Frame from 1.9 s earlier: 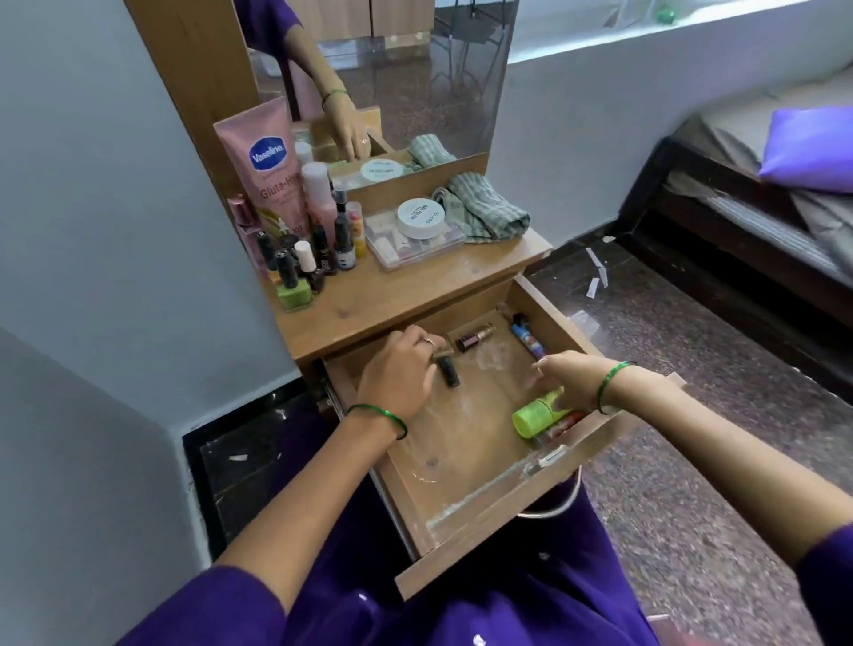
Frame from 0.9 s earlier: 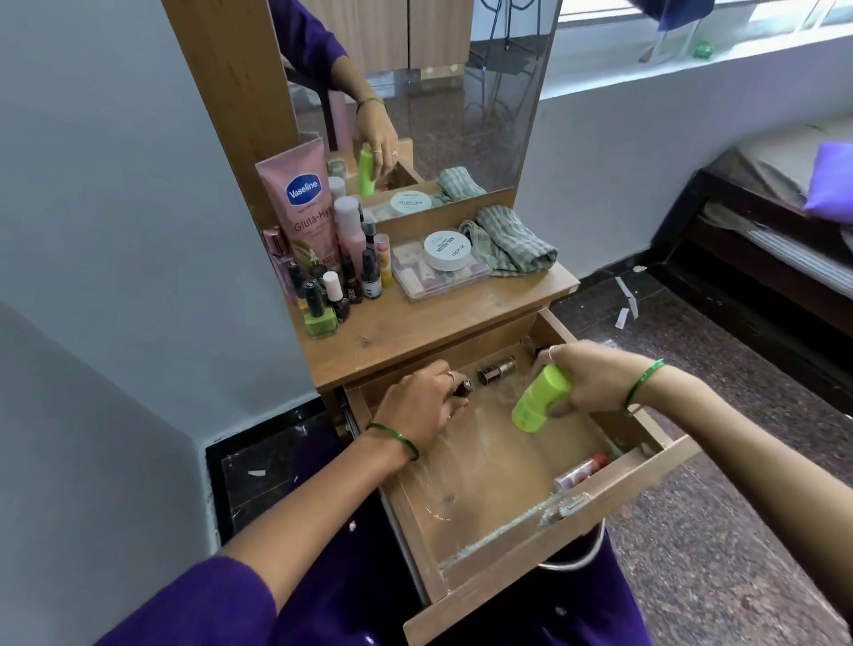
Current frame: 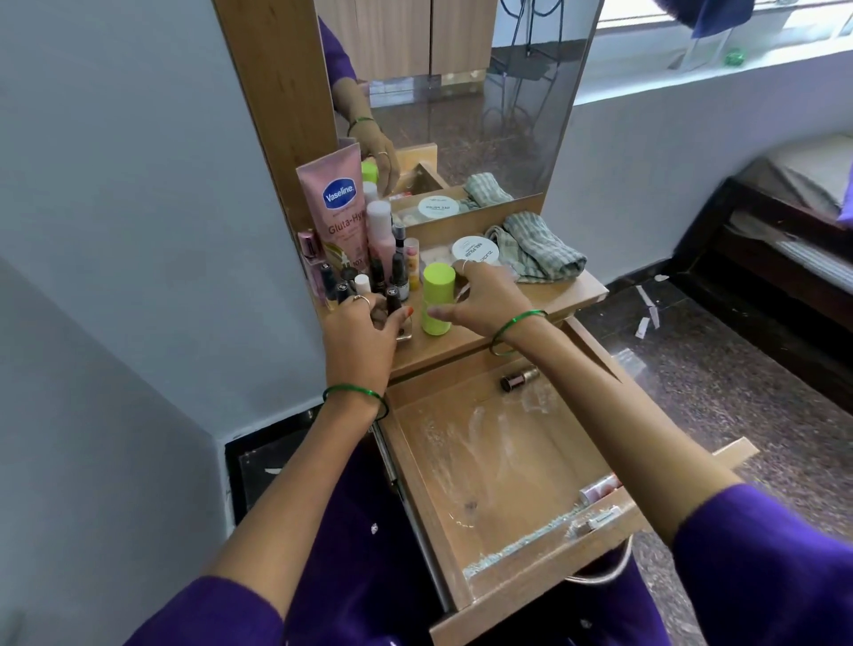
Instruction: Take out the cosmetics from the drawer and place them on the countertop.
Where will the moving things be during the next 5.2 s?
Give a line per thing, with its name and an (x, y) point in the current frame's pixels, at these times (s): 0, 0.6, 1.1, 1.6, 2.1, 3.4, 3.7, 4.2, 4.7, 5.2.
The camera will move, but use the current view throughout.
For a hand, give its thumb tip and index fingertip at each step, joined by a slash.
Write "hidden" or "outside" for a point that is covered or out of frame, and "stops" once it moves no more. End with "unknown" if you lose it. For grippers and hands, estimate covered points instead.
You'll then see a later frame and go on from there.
lime green bottle: (437, 298) (425, 284) stops
round glitter nail polish: (520, 378) (520, 378) (523, 377) (526, 376) (522, 381) (335, 349) (326, 341) (349, 325) stops
blue lip balm tube: (576, 385) (576, 385) (576, 385) (572, 376) (561, 400) (466, 309) (460, 309) (450, 299) stops
left hand: (408, 303)/(390, 306) (410, 308)/(389, 300) (419, 324)/(398, 314) (512, 395)/(514, 380) (512, 391)/(517, 380) (344, 348)/(329, 338) (341, 336)/(329, 320) (359, 342)/(341, 315) (369, 352)/(328, 323) (512, 410)/(511, 379)
right hand: (426, 310)/(449, 293) (429, 319)/(437, 315) (467, 376)/(471, 381) (572, 407)/(573, 389) (568, 404)/(572, 389) (468, 307)/(468, 297) (463, 313)/(467, 302) (451, 313)/(457, 297) (489, 315)/(491, 298) (619, 434)/(595, 439)

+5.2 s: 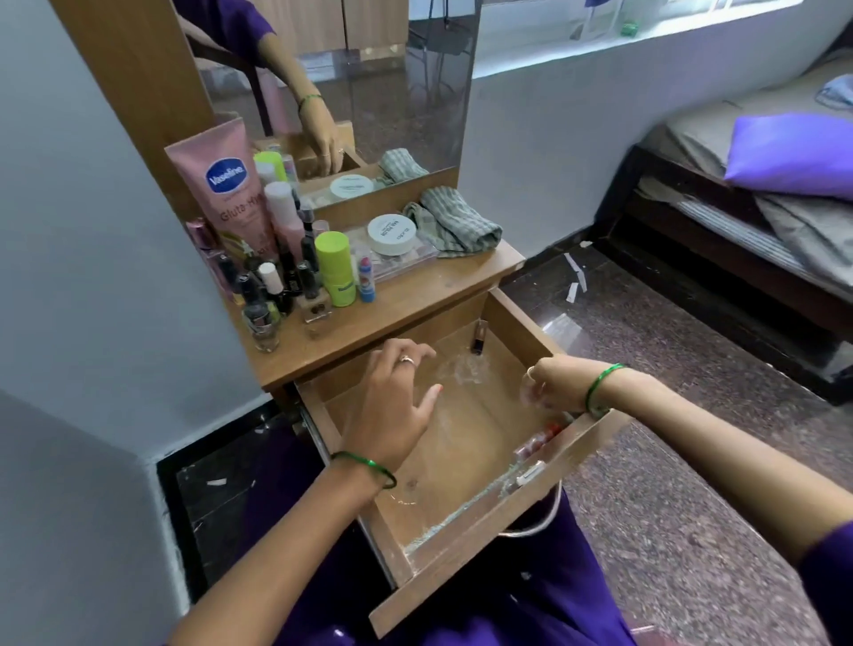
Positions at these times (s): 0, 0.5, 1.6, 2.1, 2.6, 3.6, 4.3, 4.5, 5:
small peach nail polish with black cap: (478, 337) (482, 335) (446, 349) (301, 346) (304, 326) stops
pink and red lip balm tube: (538, 441) (526, 450) (504, 392) (411, 326) (366, 306) (381, 302) (359, 303) (338, 304) (333, 302)
left hand: (438, 385)/(434, 355) (453, 361)/(488, 338) (446, 350)/(445, 327) (307, 340)/(302, 334) (315, 320)/(290, 304) (314, 333)/(290, 322) (315, 339)/(294, 324) stops
right hand: (544, 394)/(524, 402) (523, 456)/(533, 436) (491, 394)/(505, 390) (395, 332)/(406, 324) (356, 318)/(368, 306) (373, 332)/(385, 321) (355, 302)/(363, 299) (337, 303)/(337, 297) (333, 319)/(335, 301)

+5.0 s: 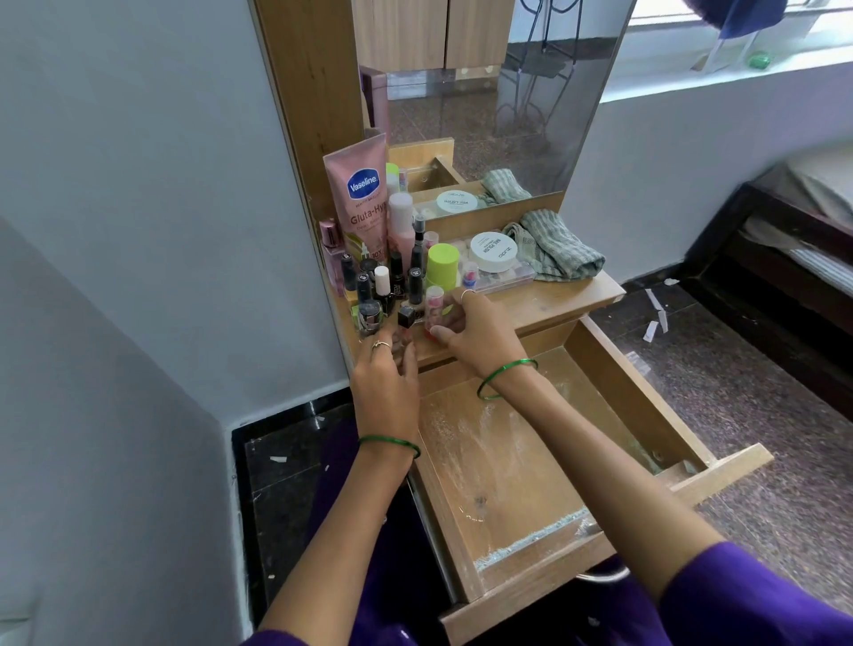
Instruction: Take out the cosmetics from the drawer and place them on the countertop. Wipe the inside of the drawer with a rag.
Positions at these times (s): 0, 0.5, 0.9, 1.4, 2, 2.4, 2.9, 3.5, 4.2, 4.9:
green checked rag: (554, 248) (554, 248) (554, 248) (554, 248) (538, 233) (541, 238) (588, 350) (545, 372) (548, 373) (495, 396)
left hand: (411, 344)/(397, 321) (412, 346)/(393, 315) (428, 376)/(395, 336) (454, 428)/(437, 392) (436, 446)/(423, 411) (436, 447)/(426, 415) (428, 437)/(407, 401) (420, 411)/(380, 390) stops
right hand: (432, 326)/(435, 309) (438, 332)/(438, 311) (505, 356)/(508, 349) (597, 289)/(594, 286) (536, 249)/(555, 229) (564, 252)/(561, 237) (614, 367)/(597, 338) (531, 399)/(558, 356) (538, 394)/(553, 359) (480, 427)/(492, 380)

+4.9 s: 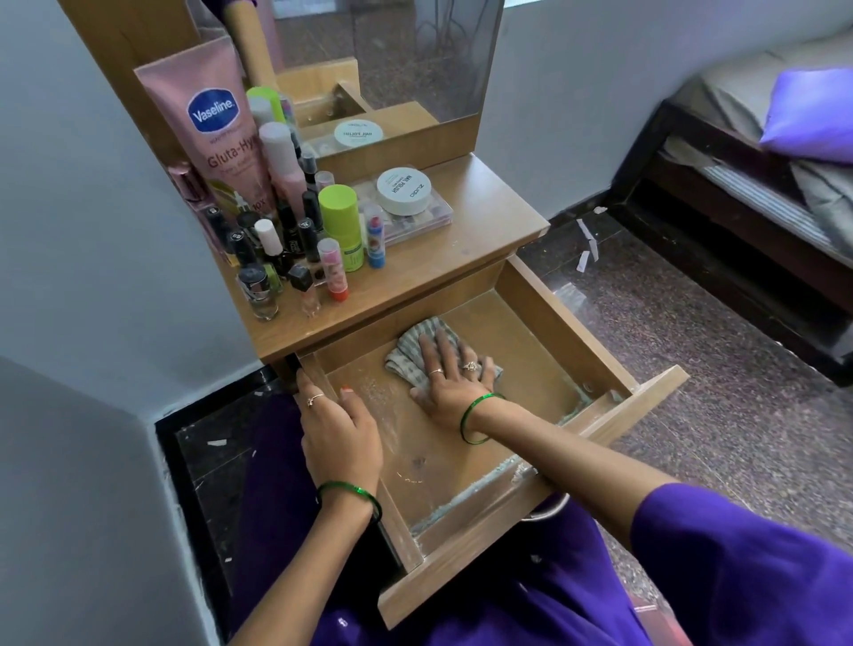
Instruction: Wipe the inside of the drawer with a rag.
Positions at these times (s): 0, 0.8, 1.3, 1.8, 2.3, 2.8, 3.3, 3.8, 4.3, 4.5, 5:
green checked rag: (425, 352) (365, 374) (400, 442) (364, 387) (424, 495) (479, 457) (451, 415) (467, 474) (515, 374) (448, 398) (556, 406)
left hand: (340, 387)/(296, 366) (329, 386)/(296, 365) (328, 385)/(294, 367) (317, 388)/(295, 367) stops
right hand: (412, 386)/(421, 335) (363, 434)/(344, 377) (431, 420)/(423, 428) (398, 399)/(376, 385) (450, 477)/(404, 498) (506, 442)/(481, 460) (467, 393)/(422, 415) (470, 462)/(448, 482) (507, 352)/(487, 378) (449, 365)/(465, 368) (540, 392)/(538, 396)

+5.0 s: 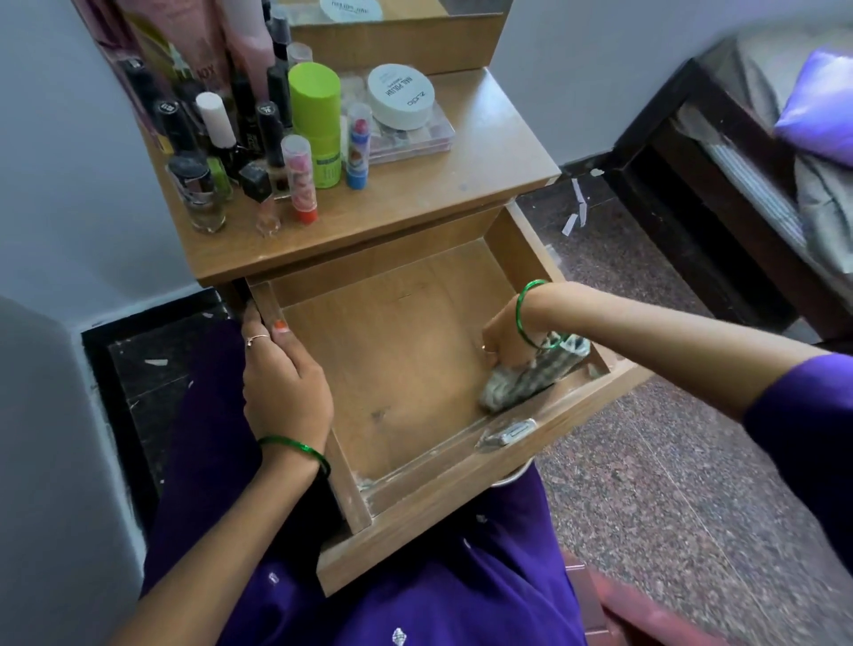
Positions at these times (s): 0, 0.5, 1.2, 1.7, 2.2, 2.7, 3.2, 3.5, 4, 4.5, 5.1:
green checked rag: (532, 374) (438, 371) (541, 353) (460, 403) (556, 357) (533, 311) (520, 315) (546, 363) (549, 367) (539, 345) (546, 372)
right hand: (517, 356)/(512, 359) (414, 370)/(383, 353) (529, 361)/(504, 367) (463, 384)/(450, 381) (559, 350)/(532, 352) (493, 281)/(499, 272) (515, 300)/(492, 301) (552, 358)/(532, 365) (551, 351)/(525, 353) (540, 331)/(519, 317) (544, 357)/(531, 352)

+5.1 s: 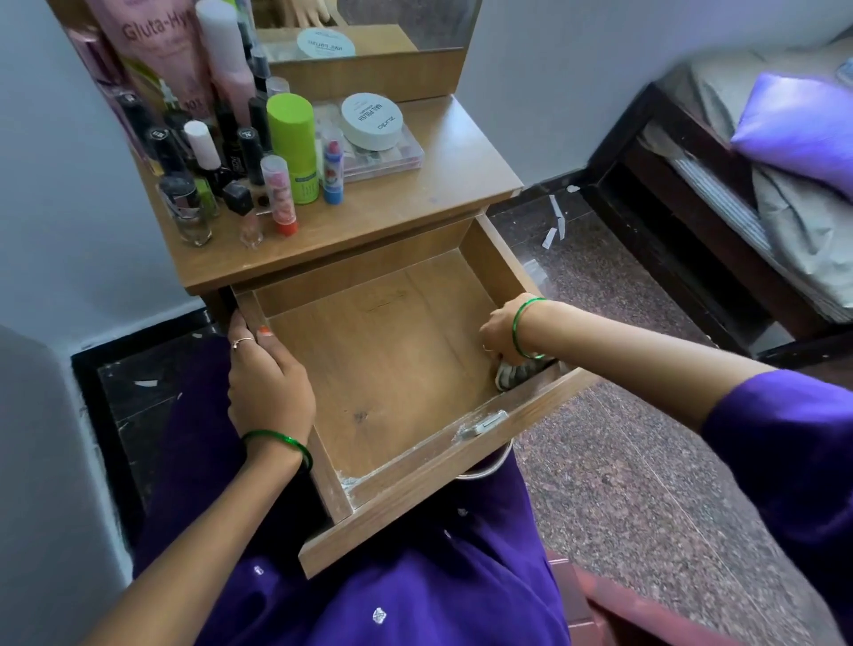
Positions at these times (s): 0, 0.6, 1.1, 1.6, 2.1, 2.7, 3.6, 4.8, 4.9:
green checked rag: (520, 370) (512, 345) (502, 348) (552, 355) (445, 264) (323, 314) (321, 324) (375, 440) (376, 442)
right hand: (517, 356)/(506, 353) (515, 328)/(481, 310) (501, 315)/(495, 310) (551, 336)/(539, 335) (460, 276)/(452, 248) (336, 323)/(323, 300) (312, 325)/(317, 309) (350, 457)/(356, 438) (350, 465)/(361, 442)

